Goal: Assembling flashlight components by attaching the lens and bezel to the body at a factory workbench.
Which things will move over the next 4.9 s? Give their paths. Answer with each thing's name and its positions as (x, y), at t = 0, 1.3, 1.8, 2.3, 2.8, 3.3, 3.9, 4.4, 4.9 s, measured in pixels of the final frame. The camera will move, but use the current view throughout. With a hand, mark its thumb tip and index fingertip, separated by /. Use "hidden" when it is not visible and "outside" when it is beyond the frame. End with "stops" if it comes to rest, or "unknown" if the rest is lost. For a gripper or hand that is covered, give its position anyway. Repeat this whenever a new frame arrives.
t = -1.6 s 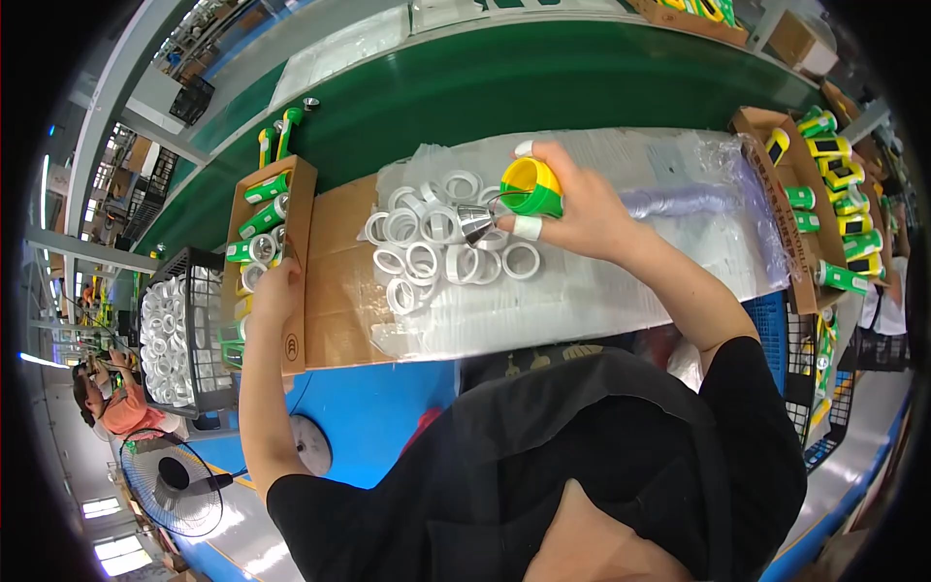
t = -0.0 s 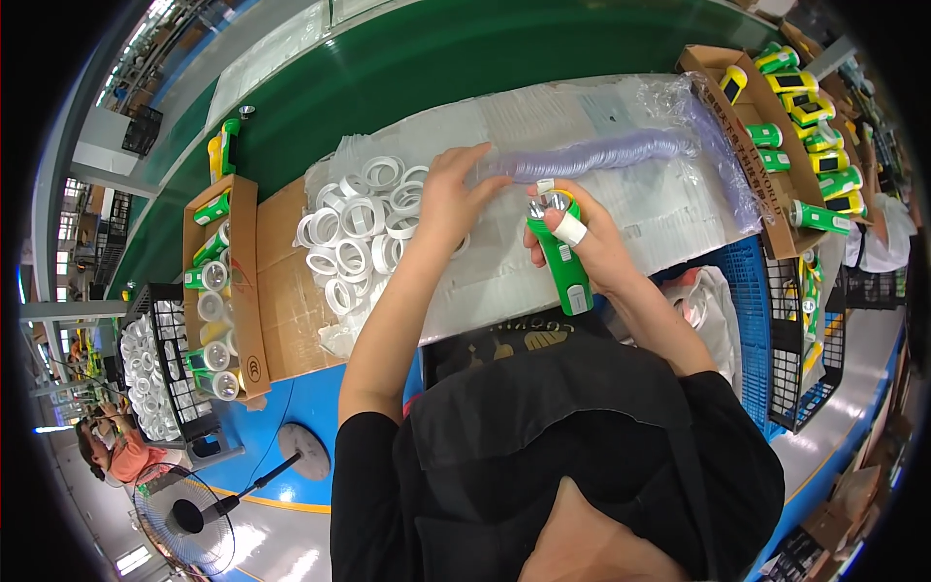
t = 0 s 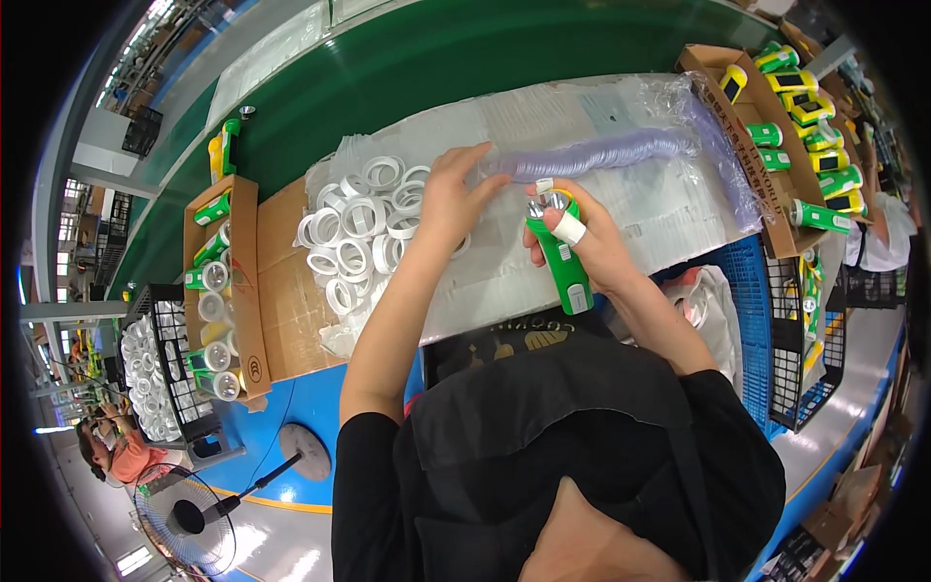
green and yellow flashlight: (560, 250) (478, 199) (482, 209) (491, 206) (496, 217) (496, 218) (497, 216) (502, 210) (198, 226)
white bezel ring: (383, 173) (364, 173) (449, 165) (487, 162) (504, 163) (502, 157) (506, 158) (473, 172) (202, 217)
clear plastic lens: (492, 166) (471, 168) (464, 170) (488, 164) (505, 163) (506, 160) (507, 157) (474, 172) (202, 217)
left hand: (504, 180)/(487, 148) (385, 190)/(386, 154) (463, 205)/(455, 173) (485, 213)/(475, 170) (516, 202)/(497, 168) (515, 192)/(499, 162) (518, 194)/(499, 164) (512, 175)/(475, 174) (224, 196)/(206, 177)
right hand: (545, 206)/(528, 194) (457, 177)/(449, 154) (460, 190)/(454, 153) (508, 189)/(494, 136) (531, 177)/(528, 151) (495, 173)/(536, 124) (499, 176)/(512, 128) (500, 230)/(506, 195) (407, 168)/(404, 133)

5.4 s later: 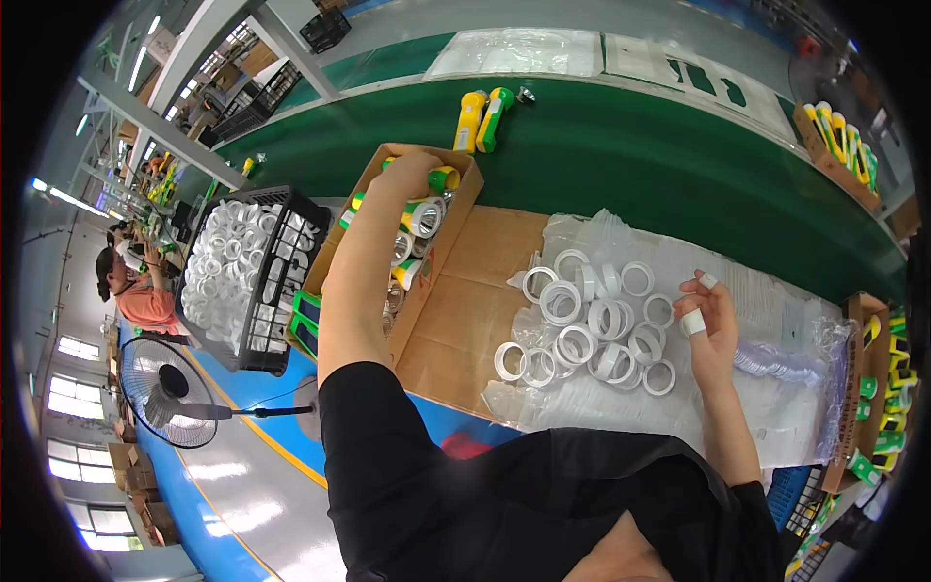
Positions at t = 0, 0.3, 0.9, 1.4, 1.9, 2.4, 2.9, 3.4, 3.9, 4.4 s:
green and yellow flashlight: (429, 175) (425, 131) (708, 406) (710, 452) (723, 443) (730, 442) (711, 445) (734, 394) (724, 394) (724, 387)
white bezel ring: hidden hidden (721, 358) (721, 358) (721, 358) (721, 358) (721, 358) (689, 330) (792, 353) (773, 332)
clear plastic lens: hidden hidden hidden hidden hidden (740, 367) (730, 411) (743, 369) (736, 366) (728, 362)
left hand: (425, 186)/(440, 169) (426, 157)/(425, 126) (698, 406)/(693, 378) (719, 381)/(726, 381) (738, 386)/(755, 349) (730, 383)/(746, 349) (727, 410)/(741, 395) (684, 336)/(700, 303) (778, 364)/(777, 336) (760, 350)/(757, 330)
right hand: (685, 306)/(697, 274) (689, 317)/(691, 295) (707, 406)/(713, 346) (696, 452)/(702, 405) (736, 419)/(726, 384) (740, 416)/(731, 381) (718, 413)/(709, 376) (739, 377)/(740, 342) (711, 375)/(723, 338) (714, 375)/(728, 338)

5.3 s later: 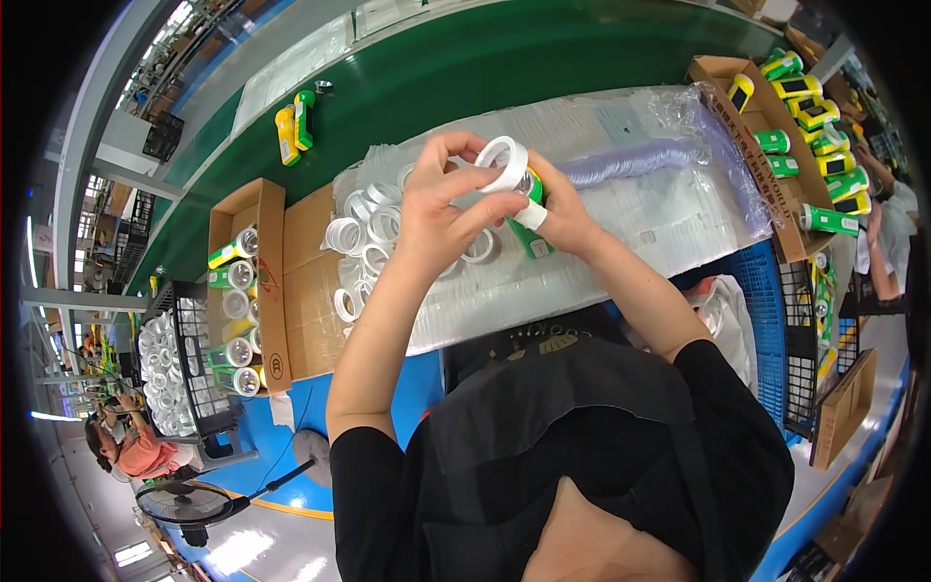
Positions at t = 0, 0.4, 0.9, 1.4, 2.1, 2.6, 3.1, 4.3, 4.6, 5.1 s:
green and yellow flashlight: (529, 215) (534, 219) (542, 218) (541, 221) (531, 206) (502, 255) (215, 209) (223, 232) (243, 220) (238, 219)
yellow flashlight with green trim: (303, 119) (303, 119) (303, 119) (303, 119) (303, 119) (303, 119) (303, 119) (324, 189) (314, 250) (307, 337)
white bezel ring: (502, 164) (515, 180) (547, 174) (548, 178) (525, 164) (435, 193) (225, 199) (258, 200) (265, 200) (252, 207)
clear plastic lens: (511, 179) (515, 182) (547, 174) (548, 178) (524, 165) (422, 198) (224, 200) hidden hidden hidden
left hand: (511, 199)/(507, 178) (531, 225)/(525, 183) (551, 216)/(550, 182) (552, 221)/(552, 190) (530, 195)/(527, 162) (453, 190)/(424, 185) (236, 195)/(229, 177) (214, 229)/(227, 228) (216, 230)/(221, 238) (375, 173)/(437, 173)
right hand: (498, 203)/(493, 165) (525, 203)/(516, 145) (587, 188)/(557, 170) (580, 192)/(570, 173) (537, 203)/(547, 157) (506, 291)/(489, 284) (344, 116)/(360, 105) (483, 116)/(474, 117) (486, 149)/(478, 147) (437, 281)/(434, 258)

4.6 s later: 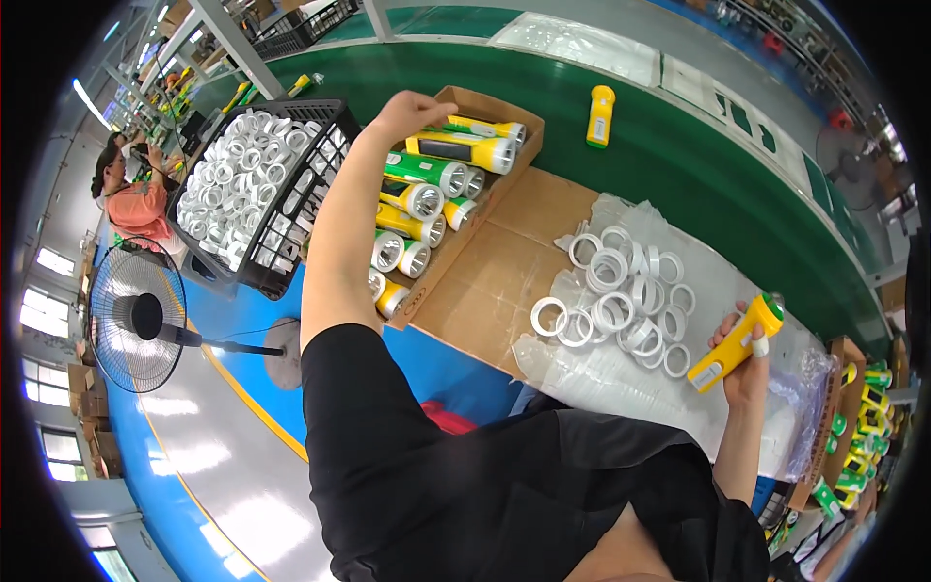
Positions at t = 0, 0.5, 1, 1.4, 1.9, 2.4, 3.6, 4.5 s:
yellow flashlight with green trim: (736, 343) (712, 401) (740, 450) (755, 442) (744, 449) (761, 443) (759, 385) (774, 398)
white bezel ring: (681, 298) (681, 298) (681, 298) (681, 298) (681, 298) (681, 298) (678, 292) (760, 347)
clear plastic lens: hidden hidden hidden hidden (710, 325) (742, 396) (743, 352) (753, 349)
left hand: (452, 108)/(440, 118) (713, 275)/(713, 299) (746, 393)/(744, 390) (748, 361)/(751, 333) (708, 338)/(719, 316) (725, 398)/(750, 383) (675, 308)/(666, 295) (739, 371)/(752, 347)
right hand: (756, 324)/(738, 304) (683, 386)/(675, 359) (709, 406)/(701, 381) (748, 406)/(740, 379) (736, 406)/(731, 386) (744, 405)/(737, 377) (734, 358)/(743, 330) (765, 363)/(774, 315)

